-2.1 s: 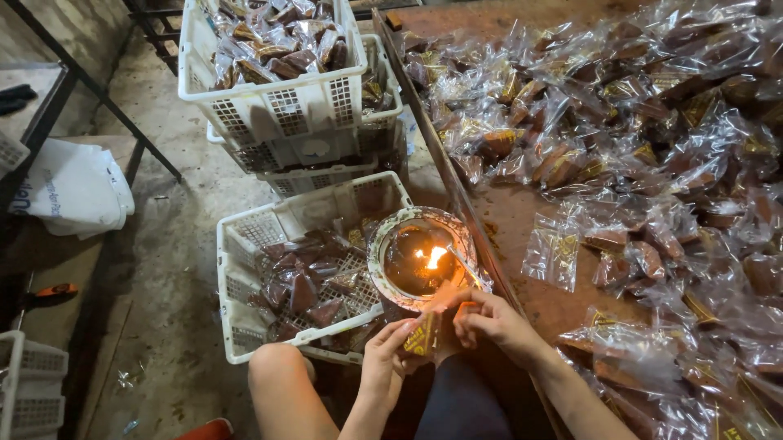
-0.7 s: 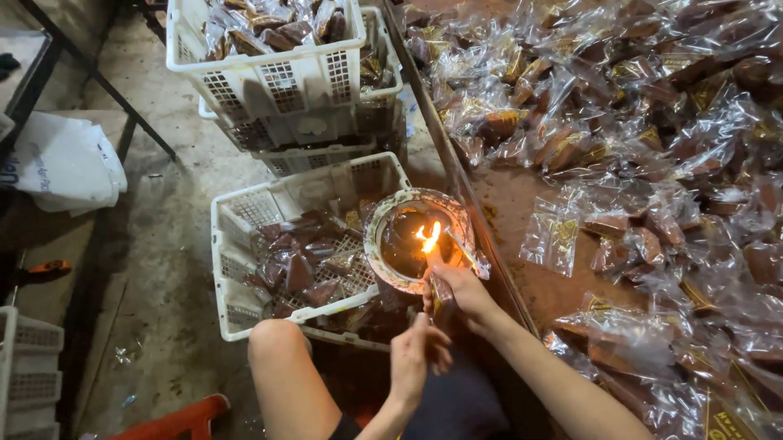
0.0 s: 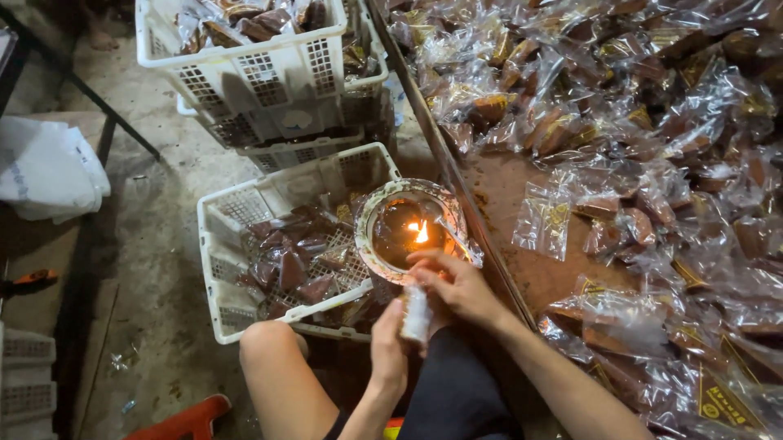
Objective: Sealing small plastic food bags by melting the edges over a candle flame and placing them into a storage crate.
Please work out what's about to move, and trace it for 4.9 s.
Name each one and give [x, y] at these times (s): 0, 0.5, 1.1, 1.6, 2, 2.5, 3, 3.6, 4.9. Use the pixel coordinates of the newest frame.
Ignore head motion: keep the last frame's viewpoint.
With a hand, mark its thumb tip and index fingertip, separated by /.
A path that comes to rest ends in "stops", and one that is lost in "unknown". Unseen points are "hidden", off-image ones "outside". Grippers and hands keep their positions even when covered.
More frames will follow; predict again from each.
clear bag of brown food with yellow label: [416, 314] [312, 241] stops
clear bag of brown food with yellow label: [487, 108] [487, 108] [473, 119] [519, 152] [395, 306] [400, 304] [418, 325] [437, 346] [444, 328]
left hand: [395, 302]/[414, 302] [378, 296]/[408, 287] [396, 294]/[422, 297] [398, 293]/[417, 289] [391, 296]/[405, 298] [388, 296]/[386, 298] [400, 298]/[421, 312] [441, 344]/[444, 348] [428, 337]/[439, 337]
right hand: [419, 271]/[410, 259] [529, 104]/[520, 96] [477, 146]/[483, 115] [543, 147]/[542, 149] [448, 266]/[449, 278] [430, 279]/[443, 294] [423, 295]/[411, 303] [420, 318]/[419, 329] [440, 292]/[426, 295]

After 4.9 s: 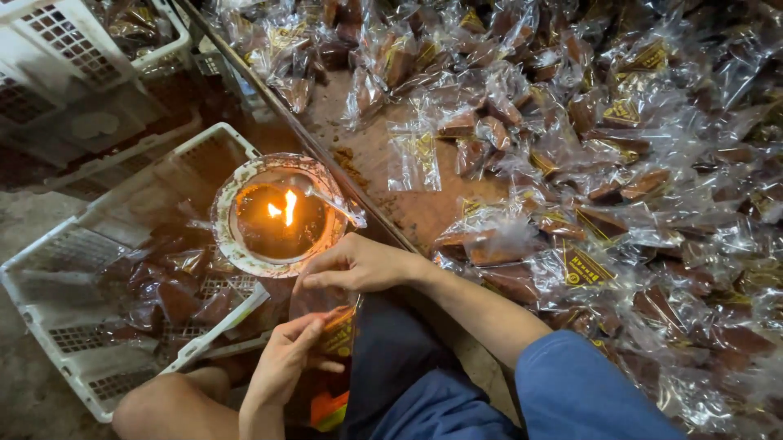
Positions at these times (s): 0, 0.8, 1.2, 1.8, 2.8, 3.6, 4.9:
clear bag of brown food with yellow label: [328, 318] [307, 301] [304, 308] [302, 322] [301, 314] [309, 297] hidden
clear bag of brown food with yellow label: [365, 97] [365, 97] [365, 97] [365, 97] [365, 97] [365, 97] [346, 267]
left hand: [327, 324]/[342, 317] [312, 308]/[317, 302] [306, 306]/[310, 299] [315, 309]/[313, 302] [258, 289]/[288, 272] [291, 295]/[309, 280] [320, 297]/[319, 275]
right hand: [308, 285]/[297, 292] [308, 259]/[298, 226] [312, 277]/[326, 274] [314, 296]/[294, 290] [281, 309]/[298, 326] [283, 299]/[265, 268] [334, 237]/[322, 217]

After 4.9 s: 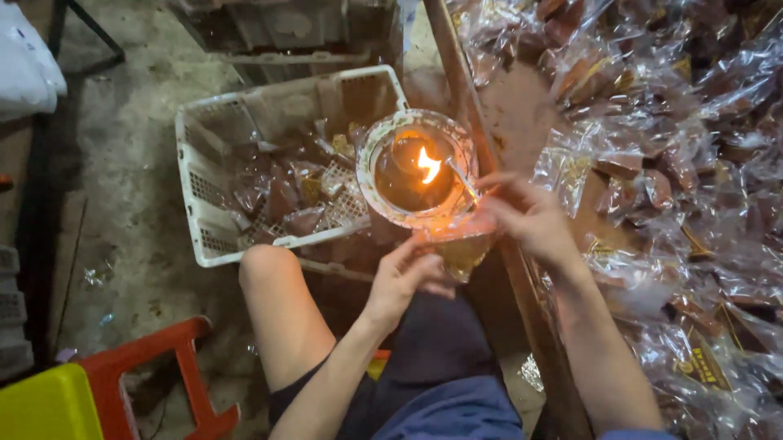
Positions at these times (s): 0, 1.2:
clear bag of brown food with yellow label: [460, 242] [414, 235]
left hand: [438, 256]/[441, 237] [412, 234]/[394, 219]
right hand: [482, 210]/[479, 187] [451, 224]/[452, 224]

